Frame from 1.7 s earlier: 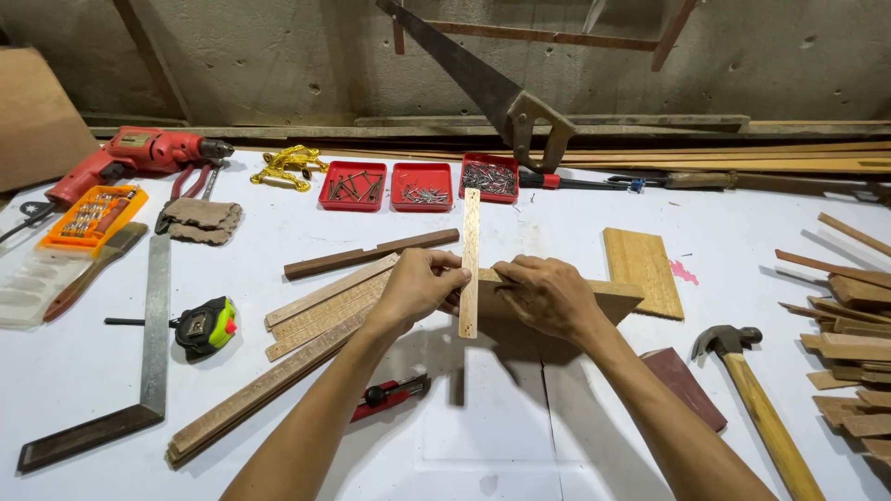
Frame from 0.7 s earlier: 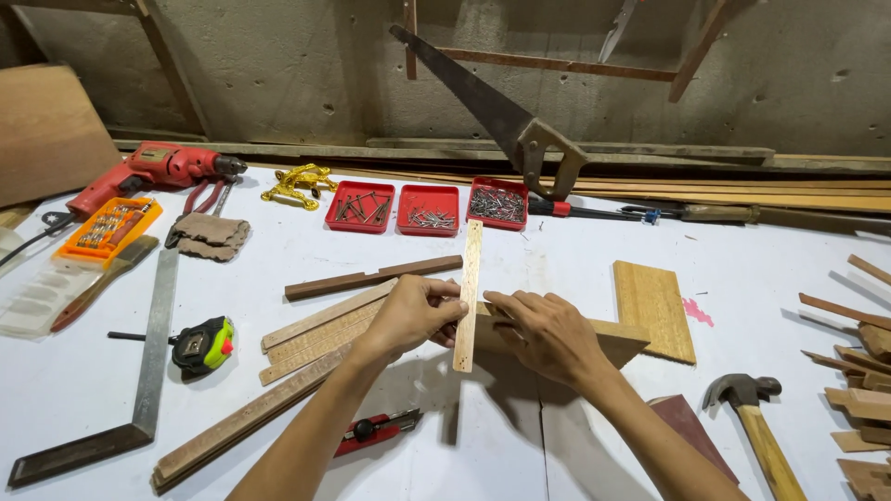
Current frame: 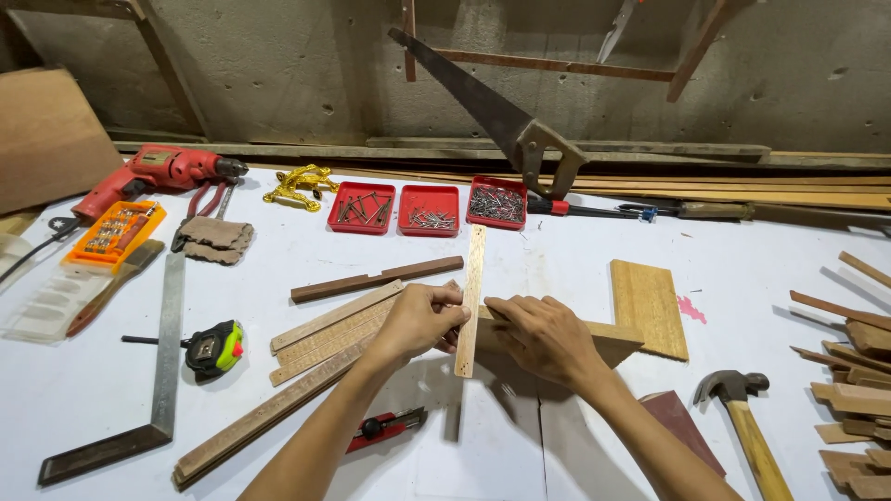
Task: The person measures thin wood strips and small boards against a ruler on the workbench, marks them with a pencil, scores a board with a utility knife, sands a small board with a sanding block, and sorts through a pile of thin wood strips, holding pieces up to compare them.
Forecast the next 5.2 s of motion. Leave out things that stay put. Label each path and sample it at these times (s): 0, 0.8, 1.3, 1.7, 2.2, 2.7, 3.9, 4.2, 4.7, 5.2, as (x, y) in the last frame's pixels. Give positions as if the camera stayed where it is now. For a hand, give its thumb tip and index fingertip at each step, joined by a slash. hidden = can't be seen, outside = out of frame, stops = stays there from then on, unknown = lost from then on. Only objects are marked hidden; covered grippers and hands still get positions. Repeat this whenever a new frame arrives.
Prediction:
thin pale wood strip with holes: (471, 301) (470, 335) (476, 337) (478, 336) (475, 340) (475, 343) (473, 339) (474, 339) (479, 348) (479, 347)
left hand: (466, 311)/(471, 307) (472, 317)/(470, 310) (472, 331)/(471, 322) (472, 333)/(471, 326) (471, 333)/(472, 323) (470, 332)/(466, 323) (470, 334)/(465, 320) (472, 333)/(465, 318) (477, 340)/(460, 310) (475, 343)/(456, 307)
right hand: (498, 335)/(492, 302) (487, 340)/(488, 307) (482, 353)/(488, 309) (481, 353)/(488, 309) (481, 355)/(489, 312) (500, 339)/(492, 310) (480, 353)/(487, 311) (485, 354)/(489, 308) (500, 347)/(499, 305) (495, 350)/(495, 304)

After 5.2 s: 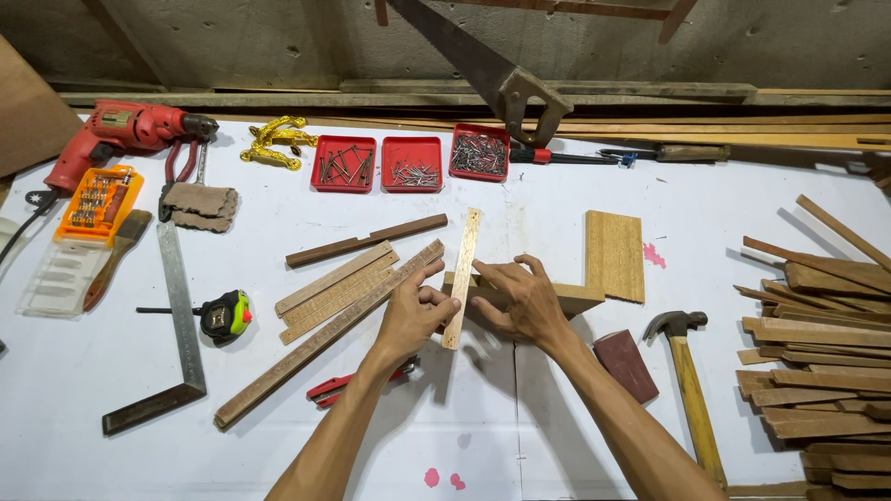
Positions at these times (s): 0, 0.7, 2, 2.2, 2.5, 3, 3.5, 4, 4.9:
thin pale wood strip with holes: (462, 278) (416, 282) (417, 312) (417, 312) (417, 312) (417, 312) (418, 292) (422, 290) (455, 267)
small metal nail: hidden hidden hidden hidden (481, 131) (453, 190) (428, 245) (461, 244) (458, 268)
left hand: (455, 303)/(437, 265) (417, 287)/(411, 271) (472, 145)/(472, 140) (476, 141)/(475, 135) (475, 137)/(472, 138) (445, 189)/(443, 189) (408, 274)/(403, 274) (404, 297)/(389, 298) (445, 275)/(447, 266)
right hand: (474, 305)/(473, 262) (462, 265)/(457, 242) (495, 148)/(497, 145) (492, 140)/(496, 134) (486, 133)/(490, 128) (457, 192)/(459, 191) (433, 247)/(433, 244) (468, 242)/(469, 245) (469, 268)/(465, 264)

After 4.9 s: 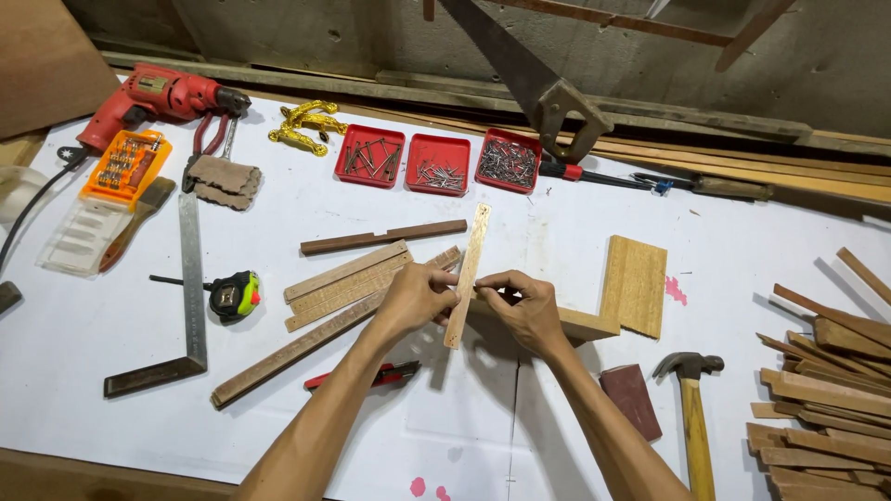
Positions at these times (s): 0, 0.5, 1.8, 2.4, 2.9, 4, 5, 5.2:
thin pale wood strip with holes: (468, 276) (470, 279) (483, 283) (491, 280) (488, 278) (482, 278) (477, 285) (475, 281)
left hand: (461, 294)/(463, 285) (460, 300)/(459, 299) (462, 305)/(460, 302) (461, 305)/(459, 301) (462, 306)/(459, 304) (456, 300)/(456, 300) (468, 286)/(460, 293) (461, 275)/(458, 293)

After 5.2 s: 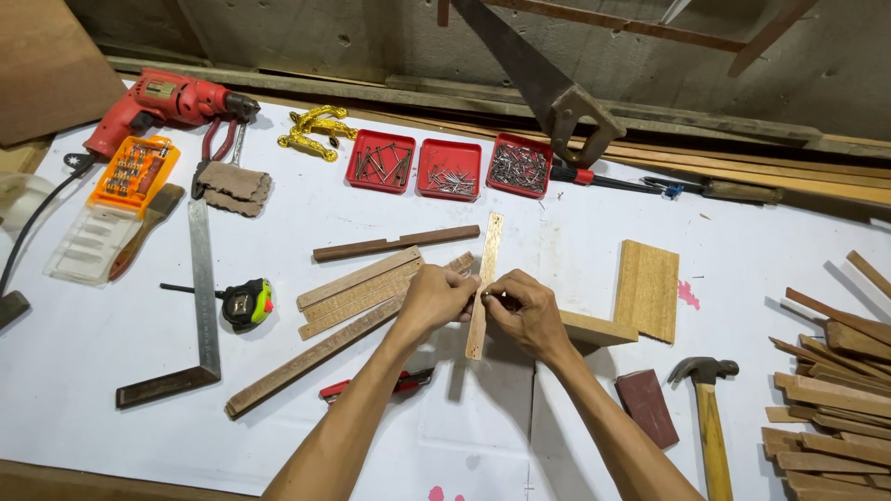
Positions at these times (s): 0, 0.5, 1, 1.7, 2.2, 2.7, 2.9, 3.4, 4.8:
left hand: (480, 282)/(476, 300) (478, 296)/(476, 294) (478, 295)/(476, 295) (478, 297)/(472, 296) (480, 297)/(477, 302) (480, 299)/(476, 291) (480, 301)/(475, 304) (482, 298)/(480, 300) (476, 302)/(473, 285)
right hand: (490, 298)/(487, 294) (491, 305)/(488, 288) (483, 328)/(487, 285) (478, 328)/(488, 284) (480, 329)/(488, 287) (481, 327)/(490, 287) (482, 326)/(489, 290) (485, 320)/(493, 285) (499, 313)/(499, 286)

